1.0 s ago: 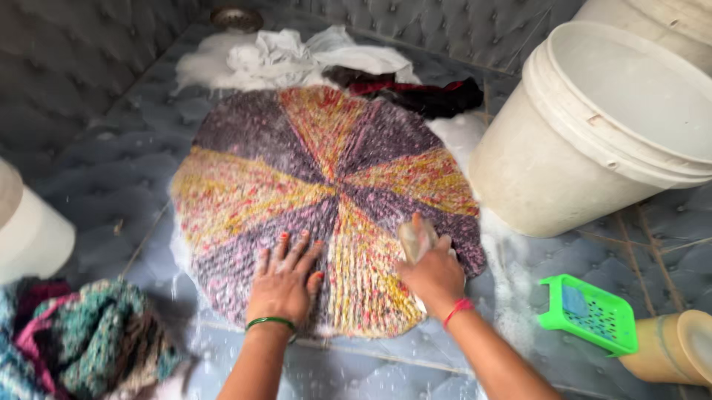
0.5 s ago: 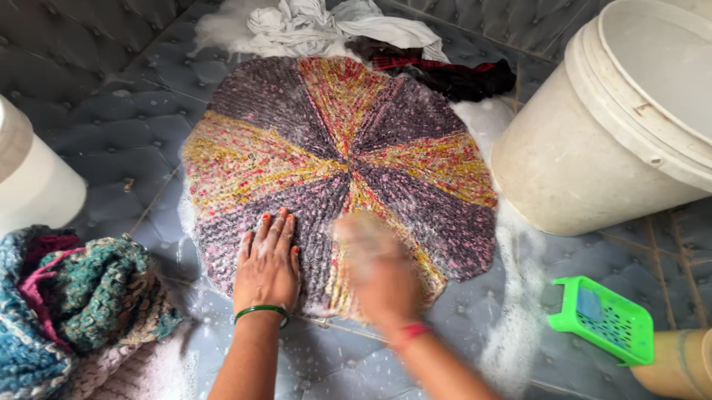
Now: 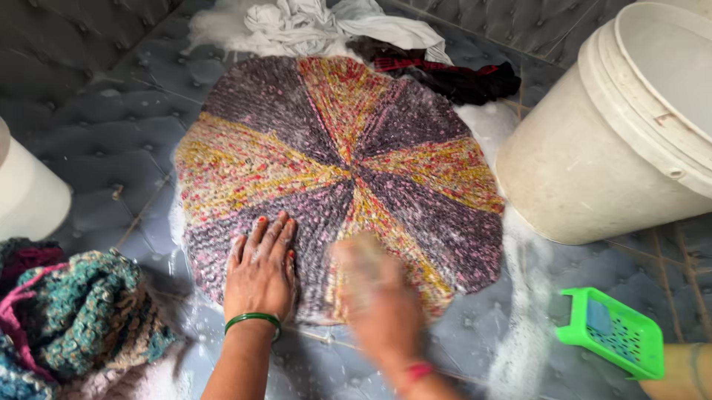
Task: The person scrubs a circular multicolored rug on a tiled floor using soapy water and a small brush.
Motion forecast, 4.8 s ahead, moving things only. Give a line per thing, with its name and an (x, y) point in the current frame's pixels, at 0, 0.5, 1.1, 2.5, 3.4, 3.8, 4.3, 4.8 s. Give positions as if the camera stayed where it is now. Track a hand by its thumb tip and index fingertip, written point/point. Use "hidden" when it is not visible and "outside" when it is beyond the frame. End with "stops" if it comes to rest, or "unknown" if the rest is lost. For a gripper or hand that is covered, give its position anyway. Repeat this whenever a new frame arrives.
small beige scrub brush: (363, 264) (367, 252) (412, 243) (353, 210) (366, 233) (453, 215) stops
left hand: (288, 253)/(287, 219) (278, 247)/(282, 213) (270, 248)/(276, 216) (308, 251)/(294, 217) (354, 259)/(348, 226) (351, 261)/(345, 225) (343, 263)/(337, 227) (395, 240)/(380, 206)
right hand: (347, 291)/(342, 252) (354, 279)/(350, 246) (398, 264)/(401, 240) (345, 227)/(337, 223) (368, 254)/(379, 216) (431, 238)/(459, 221) (437, 235)/(455, 194) (438, 234)/(458, 188)

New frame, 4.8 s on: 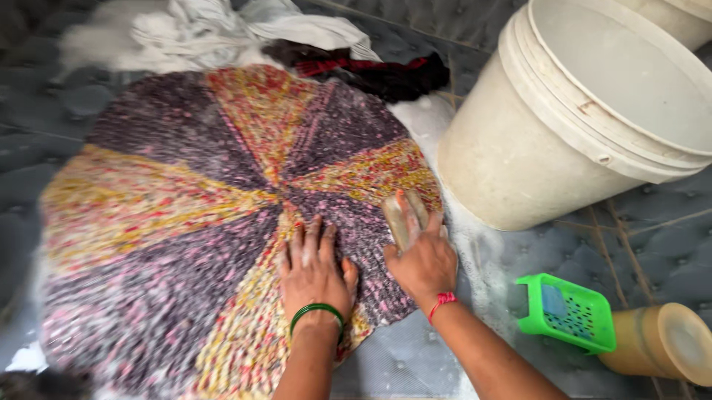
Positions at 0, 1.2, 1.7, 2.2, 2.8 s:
small beige scrub brush: (405, 219) (344, 284) (366, 256) (349, 243) (300, 247)
left hand: (346, 261)/(327, 226) (315, 288)/(304, 281) (315, 288)/(298, 289) (312, 291)/(297, 289) (319, 295)/(297, 285)
right hand: (391, 246)/(405, 195) (337, 325)/(344, 278) (368, 282)/(372, 243) (348, 277)/(341, 232) (309, 283)/(294, 240)

